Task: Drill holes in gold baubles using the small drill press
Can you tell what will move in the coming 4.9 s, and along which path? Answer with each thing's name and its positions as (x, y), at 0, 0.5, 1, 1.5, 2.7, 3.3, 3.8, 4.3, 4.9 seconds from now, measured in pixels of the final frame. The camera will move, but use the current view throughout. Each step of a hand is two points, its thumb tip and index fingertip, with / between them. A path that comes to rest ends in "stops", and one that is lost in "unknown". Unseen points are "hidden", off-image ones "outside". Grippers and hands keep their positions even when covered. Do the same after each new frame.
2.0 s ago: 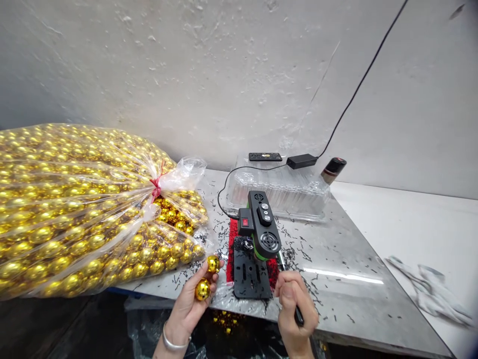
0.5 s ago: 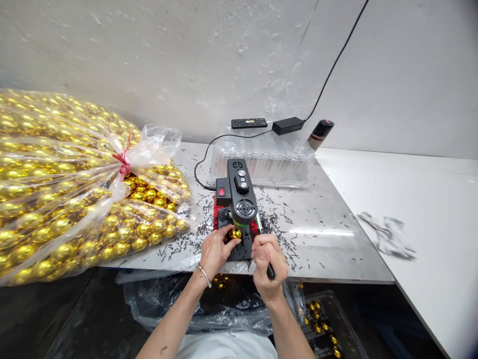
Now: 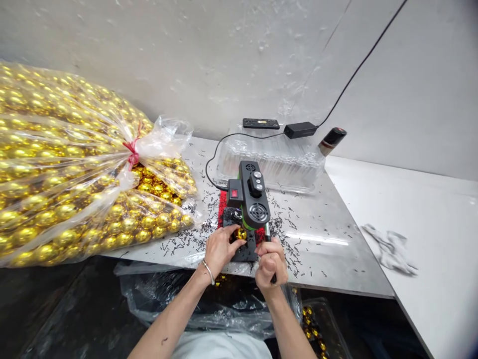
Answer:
gold bauble: (242, 234) (242, 234) (241, 234) (222, 297) hidden hidden hidden hidden hidden
gold bauble: hidden hidden hidden (202, 312) (223, 242) (239, 232) stops
drill press lever with black grip: (270, 255) (273, 255) (275, 254) (280, 254) (276, 254) (275, 255) (273, 255) (271, 254) (279, 255)
left hand: (241, 240)/(239, 227) (242, 240)/(240, 227) (243, 239)/(240, 226) (224, 292)/(223, 289) (228, 243)/(226, 234) (242, 237)/(240, 225) (245, 240)/(242, 227) stops

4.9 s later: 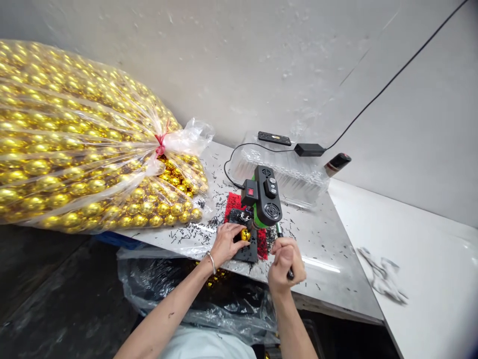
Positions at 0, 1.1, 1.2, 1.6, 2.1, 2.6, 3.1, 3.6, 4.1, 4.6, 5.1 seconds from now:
gold bauble: hidden hidden hidden hidden (193, 188) (237, 231) (243, 234) (245, 235) (245, 236) (245, 235) (223, 288)
drill press lever with black grip: (284, 253) (285, 253) (285, 253) (283, 253) (282, 253) (281, 252) (281, 251) (279, 253) (273, 254) (274, 253) (288, 250)
left hand: (248, 241)/(247, 228) (196, 198)/(199, 203) (192, 190)/(195, 194) (202, 194)/(205, 193) (201, 190)/(199, 181) (242, 235)/(239, 225) (245, 239)/(245, 228) (247, 240)/(246, 229) (247, 241)/(246, 230) (247, 239)/(246, 229) (221, 296)/(230, 276)
right hand: (282, 250)/(273, 263) (281, 245)/(275, 260) (280, 246)/(274, 261) (279, 247)/(274, 263) (278, 248)/(271, 262) (278, 248)/(271, 263) (276, 249)/(270, 262) (274, 253)/(267, 264) (272, 260)/(260, 264) (273, 256)/(264, 264) (285, 244)/(277, 261)

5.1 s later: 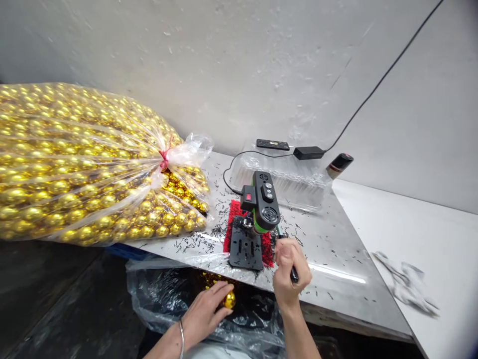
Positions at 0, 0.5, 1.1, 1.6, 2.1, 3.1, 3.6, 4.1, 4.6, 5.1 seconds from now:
gold bauble: hidden hidden (204, 202) (231, 236) (248, 242) (249, 242) (248, 243) (218, 290) hidden hidden
drill press lever with black grip: (288, 255) (284, 257) (284, 256) (283, 256) (282, 256) (276, 259) (290, 254) (285, 257) stops
left hand: (227, 308)/(235, 286) (204, 212)/(209, 210) (208, 208)/(208, 201) (235, 236)/(234, 229) (250, 247)/(249, 236) (253, 248)/(250, 237) (251, 248)/(250, 235) (219, 299)/(225, 286) (204, 202)/(208, 202) (208, 203)/(210, 201)
right hand: (284, 249)/(277, 266) (281, 250)/(274, 264) (280, 252)/(274, 268) (280, 252)/(273, 268) (279, 254)/(272, 269) (274, 265)/(263, 270) (285, 248)/(277, 263) (280, 251)/(275, 268) stops

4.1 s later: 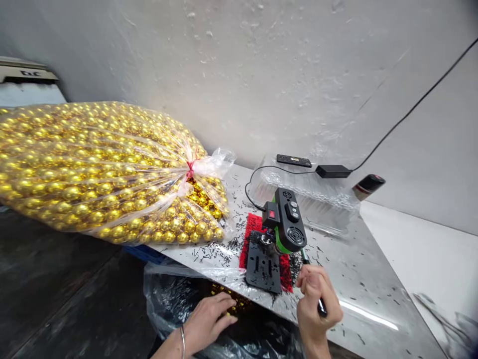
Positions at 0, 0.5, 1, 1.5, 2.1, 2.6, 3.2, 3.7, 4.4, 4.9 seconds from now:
gold bauble: hidden hidden hidden (239, 248) (264, 259) (266, 262) (266, 261) (260, 270) hidden hidden
drill press lever with black grip: (313, 284) (312, 285) (311, 284) (311, 285) (308, 284) (306, 286) (295, 283) (320, 282) (313, 284) (313, 284)
left hand: (234, 319)/(240, 306) (222, 213)/(226, 213) (227, 214)/(228, 213) (241, 249)/(240, 244) (265, 265)/(266, 252) (269, 268)/(267, 255) (269, 267)/(269, 255) (264, 279)/(264, 262) (238, 321)/(250, 305) (218, 219)/(221, 217)
right hand: (307, 276)/(301, 295) (306, 278)/(300, 292) (307, 277)/(299, 295) (306, 279)/(300, 298) (305, 281)/(296, 295) (300, 284)/(294, 299) (292, 290)/(282, 294) (316, 271)/(307, 288) (309, 277)/(303, 296) (307, 278)/(301, 297)

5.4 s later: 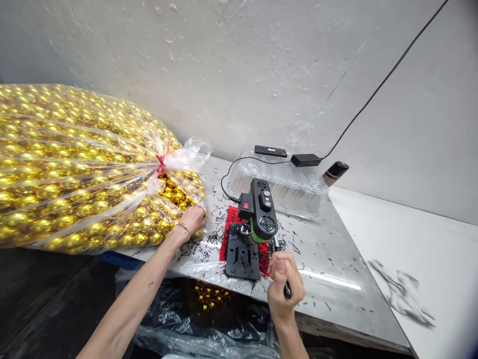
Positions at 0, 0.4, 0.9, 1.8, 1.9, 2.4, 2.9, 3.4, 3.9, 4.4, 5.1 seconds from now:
gold bauble: hidden (196, 218) (227, 245) (242, 250) (243, 250) (245, 251) (246, 251) (245, 250) (219, 314) hidden hidden
left hand: (203, 214)/(205, 212) (198, 217)/(199, 209) (228, 241)/(227, 238) (244, 255)/(244, 243) (245, 255)/(245, 244) (247, 256)/(246, 244) (248, 255)/(247, 244) (248, 254)/(246, 243) (219, 321)/(227, 301) (192, 207)/(194, 205) (204, 229)/(206, 226)
right hand: (279, 262)/(273, 281) (278, 264)/(273, 282) (277, 264)/(271, 282) (283, 259)/(276, 276) (283, 258)/(277, 277) (272, 271)/(265, 281) (273, 277)/(262, 281) (282, 263)/(274, 278) (281, 261)/(276, 281) stops

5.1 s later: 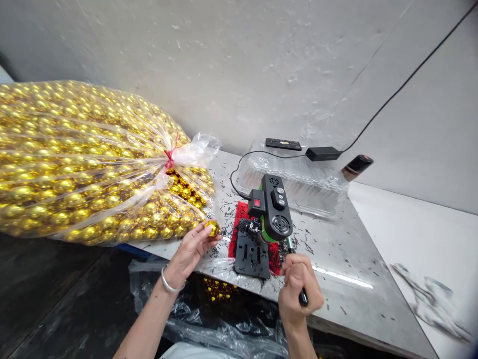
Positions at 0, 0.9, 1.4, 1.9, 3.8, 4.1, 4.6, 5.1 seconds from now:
gold bauble: (211, 229) (254, 247) (255, 248) (254, 248) hidden hidden hidden hidden
drill press lever with black grip: (296, 273) (294, 272) (285, 272) (287, 274) (296, 270) stops
left hand: (212, 227)/(214, 223) (256, 251)/(255, 240) (257, 252)/(256, 242) (256, 252)/(256, 240) (221, 198)/(220, 192) (221, 195)/(219, 189) (216, 191)/(214, 191) (197, 178)/(199, 175)
right hand: (291, 266)/(285, 286) (288, 269)/(282, 286) (284, 278)/(272, 281) (286, 273)/(277, 284) (293, 263)/(285, 279) stops

